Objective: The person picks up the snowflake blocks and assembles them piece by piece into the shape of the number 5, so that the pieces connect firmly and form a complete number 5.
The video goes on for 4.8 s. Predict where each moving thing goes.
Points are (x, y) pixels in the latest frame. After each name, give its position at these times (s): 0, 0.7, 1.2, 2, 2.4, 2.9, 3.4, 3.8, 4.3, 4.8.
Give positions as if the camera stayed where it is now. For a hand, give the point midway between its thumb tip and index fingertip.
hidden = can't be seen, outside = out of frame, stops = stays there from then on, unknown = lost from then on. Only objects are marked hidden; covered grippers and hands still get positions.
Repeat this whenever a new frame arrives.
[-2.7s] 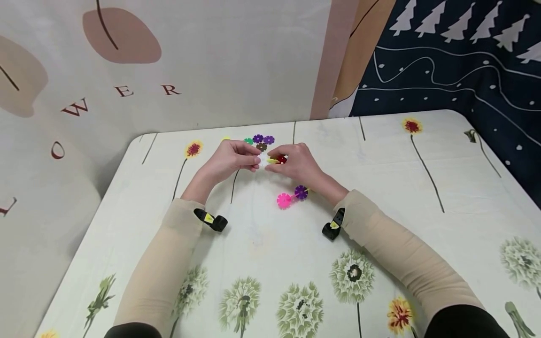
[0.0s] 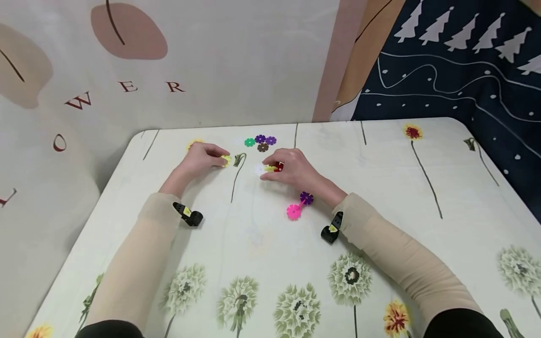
yellow snowflake block: (227, 161) (245, 161) (251, 165) (253, 167) (254, 170) stops
left hand: (220, 158) (237, 159) (243, 163) (244, 167) (244, 168) stops
right hand: (255, 173) (255, 171) (255, 172) (255, 175) (255, 179) stops

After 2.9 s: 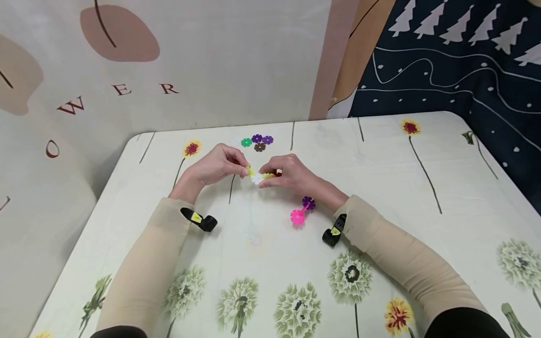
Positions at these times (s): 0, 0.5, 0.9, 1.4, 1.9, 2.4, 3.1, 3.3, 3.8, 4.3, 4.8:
multicolored snowflake block chain: (308, 201) (308, 202) (307, 203) (307, 204) (308, 205) (307, 205) (308, 203) (311, 205) (313, 195) (310, 192) (315, 169)

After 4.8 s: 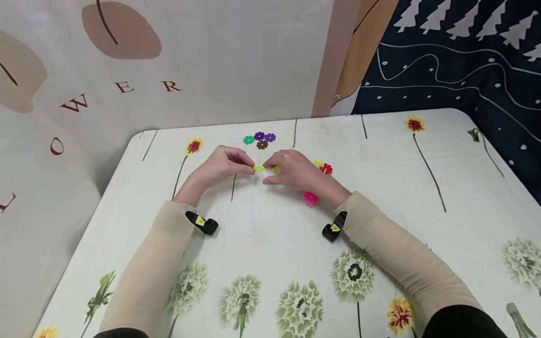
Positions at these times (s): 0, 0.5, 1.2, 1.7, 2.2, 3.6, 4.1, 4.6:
multicolored snowflake block chain: (318, 167) (307, 155) stops
white snowflake block: hidden (237, 141) (237, 139) (235, 145) (231, 153) (257, 171) stops
left hand: (245, 168) (229, 148) (229, 136) (229, 146) (226, 153) (250, 167) stops
right hand: (255, 176) (261, 178) (260, 178) (261, 178) (261, 174) (264, 169) (261, 172) (260, 173)

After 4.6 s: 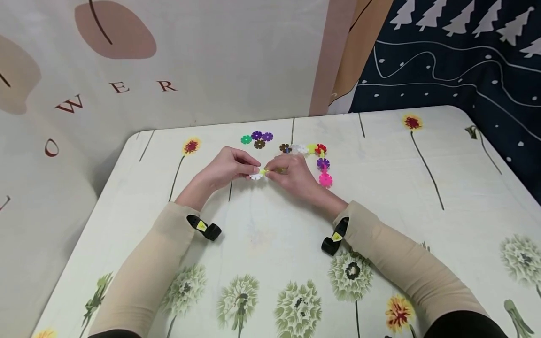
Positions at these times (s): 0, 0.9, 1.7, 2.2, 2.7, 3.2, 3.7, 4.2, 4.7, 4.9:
yellow snowflake block: (264, 172) (265, 173) (270, 173) (270, 174) (276, 173) stops
green snowflake block: (246, 140) (246, 140) (247, 138) (245, 148) (247, 162) (251, 165) (255, 166) (256, 170) stops
left hand: (251, 168) (242, 152) (239, 136) (239, 146) (239, 157) (242, 162) (246, 162) (245, 168) (246, 172) (245, 174)

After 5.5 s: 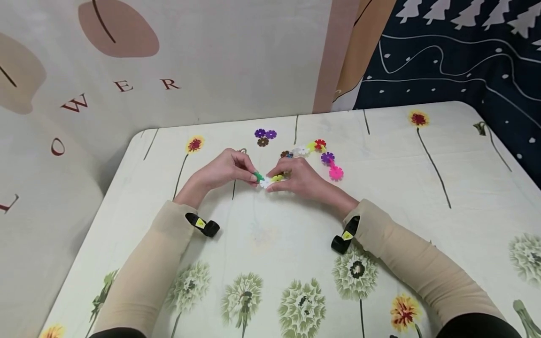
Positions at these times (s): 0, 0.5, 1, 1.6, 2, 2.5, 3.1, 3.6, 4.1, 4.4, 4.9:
multicolored snowflake block chain: (303, 151) (304, 150) (305, 149) (307, 148) (307, 148) (298, 147) (289, 147) stops
white snowflake block: (265, 182) (271, 187) (272, 185) (274, 185) (275, 186) (274, 189) hidden hidden hidden hidden hidden
green snowflake block: (259, 177) (263, 183) (264, 180) (265, 180) (266, 182) (265, 185) (269, 185) (271, 181) stops
brown snowflake block: (263, 142) (263, 142) (263, 142) (263, 142) (263, 142) (263, 143) (255, 161) (250, 174) (252, 177) (254, 178) (260, 181)
left hand: (248, 177) (253, 184) (254, 181) (248, 162) (251, 141) (253, 142) (247, 162) (242, 172) (243, 173) (245, 174) (249, 178)

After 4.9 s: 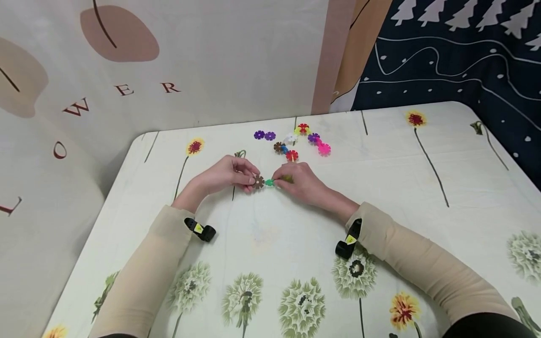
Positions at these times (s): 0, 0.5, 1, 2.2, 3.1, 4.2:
green snowflake block: (270, 182) (269, 180) (269, 183) (274, 184) (280, 189) (280, 190)
brown snowflake block: (259, 182) (259, 183) (260, 185) (265, 185) (270, 192) (268, 193)
purple snowflake block: (259, 135) (259, 135) (259, 135) (259, 135) (260, 135) (250, 160)
left hand: (248, 179) (250, 179) (253, 179) (258, 178) (249, 131) (242, 157)
right hand: (265, 183) (266, 181) (265, 184) (270, 184) (263, 192) (262, 194)

